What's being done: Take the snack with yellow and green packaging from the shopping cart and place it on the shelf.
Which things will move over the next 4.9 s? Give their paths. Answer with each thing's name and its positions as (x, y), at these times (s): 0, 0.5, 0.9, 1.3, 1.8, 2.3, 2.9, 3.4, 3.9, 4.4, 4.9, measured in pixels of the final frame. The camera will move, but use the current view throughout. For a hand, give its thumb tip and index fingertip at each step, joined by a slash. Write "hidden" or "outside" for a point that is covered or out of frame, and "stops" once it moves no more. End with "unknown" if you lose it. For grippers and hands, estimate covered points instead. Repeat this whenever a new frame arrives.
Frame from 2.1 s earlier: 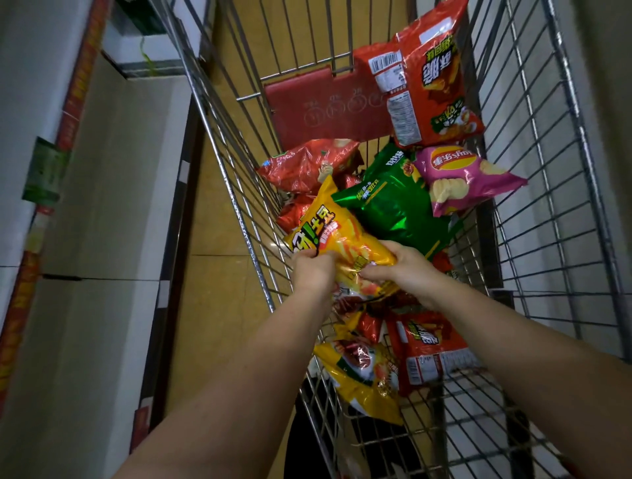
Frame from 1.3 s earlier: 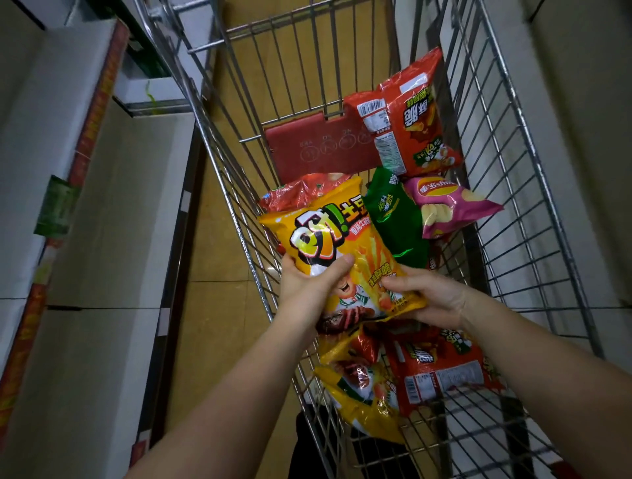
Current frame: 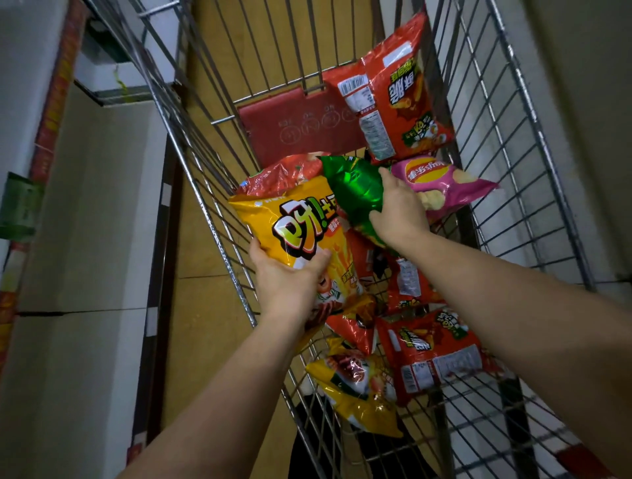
yellow snack bag: (301, 242) (299, 237) (303, 244) (307, 217) (212, 30) hidden hidden hidden hidden hidden hidden
green chip bag: (357, 193) (381, 225) (382, 228) (385, 201) (444, 20) hidden hidden hidden hidden hidden hidden
left hand: (327, 247)/(261, 234) (327, 243)/(256, 222) (330, 249)/(264, 228) (337, 227)/(260, 196) (286, 29)/outside unknown
right hand: (373, 207)/(383, 159) (386, 236)/(407, 207) (369, 227)/(411, 209) (366, 220)/(404, 178) (398, 50)/outside unknown

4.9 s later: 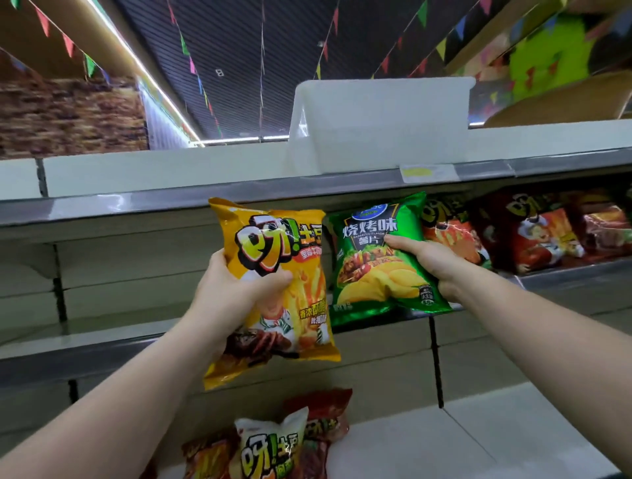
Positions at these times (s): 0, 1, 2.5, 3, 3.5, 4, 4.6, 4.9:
yellow snack bag: (274, 288) (339, 271) (295, 263) (287, 258) (295, 254) (297, 253) (304, 250) (304, 250)
green chip bag: (381, 261) (372, 245) (380, 248) stops
left hand: (297, 273)/(251, 250) (376, 258)/(302, 240) (298, 244)/(269, 255) (285, 261)/(278, 262) (291, 261)/(287, 258) (292, 258)/(275, 248) (263, 262)/(258, 258) (199, 305)/(190, 298)
right hand: (381, 240)/(386, 249) (363, 246)/(379, 211) (300, 247)/(310, 256) (291, 247)/(302, 249) (311, 250)/(322, 240) (299, 252)/(309, 245) (295, 266)/(290, 257) (268, 287)/(257, 273)

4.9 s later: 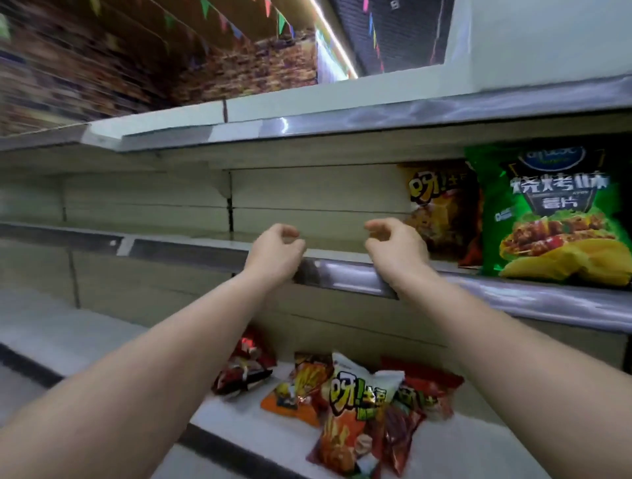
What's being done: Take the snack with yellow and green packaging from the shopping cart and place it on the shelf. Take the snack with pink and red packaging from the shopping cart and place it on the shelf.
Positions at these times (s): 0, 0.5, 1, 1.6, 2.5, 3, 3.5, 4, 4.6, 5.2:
left hand: (301, 237)/(297, 230) (54, 371)/(61, 362) outside outside outside outside outside outside outside outside
right hand: (371, 235)/(365, 218) (154, 346)/(140, 332) outside outside outside outside outside outside outside outside

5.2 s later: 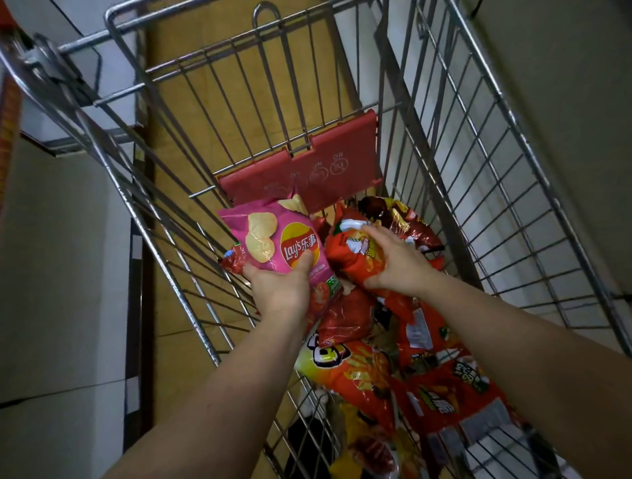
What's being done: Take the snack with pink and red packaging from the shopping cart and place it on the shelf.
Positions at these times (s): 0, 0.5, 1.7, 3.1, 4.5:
pink Lay's chip bag: (284, 247) (283, 250) (358, 278) (384, 63) hidden
red tomato-flavor snack bag: (357, 252) (366, 277) (403, 321) (549, 176) hidden
left hand: (308, 245)/(263, 252) (309, 253)/(263, 260) (371, 303)/(331, 272) (452, 116)/(334, 53) unknown
right hand: (361, 285)/(360, 221) (376, 298)/(394, 240) (421, 317)/(447, 290) (524, 195)/(590, 160) unknown

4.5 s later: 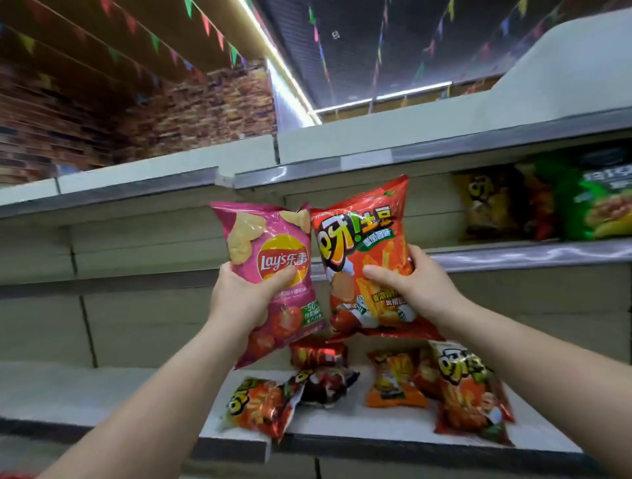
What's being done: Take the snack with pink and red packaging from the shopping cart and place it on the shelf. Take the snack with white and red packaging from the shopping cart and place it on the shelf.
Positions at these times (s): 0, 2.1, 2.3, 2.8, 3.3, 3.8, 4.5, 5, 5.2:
red tomato-flavor snack bag: (370, 262) (591, 211) (550, 206) (513, 207) (512, 209) (520, 206) (538, 200) stops
right hand: (360, 267)/(380, 247) (603, 187)/(571, 205) (564, 187)/(534, 206) (523, 188)/(527, 192) (540, 187)/(557, 173) (539, 206)/(549, 178) (566, 210)/(557, 183) (502, 256)/(487, 229) (455, 287)/(438, 259)

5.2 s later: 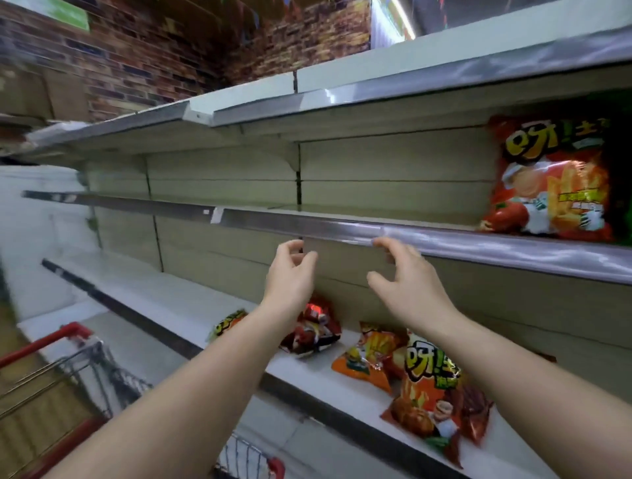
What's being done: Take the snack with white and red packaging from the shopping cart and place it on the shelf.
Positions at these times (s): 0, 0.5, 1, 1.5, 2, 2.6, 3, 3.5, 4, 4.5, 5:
left hand: (310, 247)/(302, 238) (125, 365)/(126, 354) outside outside outside outside outside outside outside outside outside
right hand: (369, 268)/(367, 232) (177, 365)/(186, 334) (141, 463)/(150, 437) outside outside outside outside outside outside outside outside

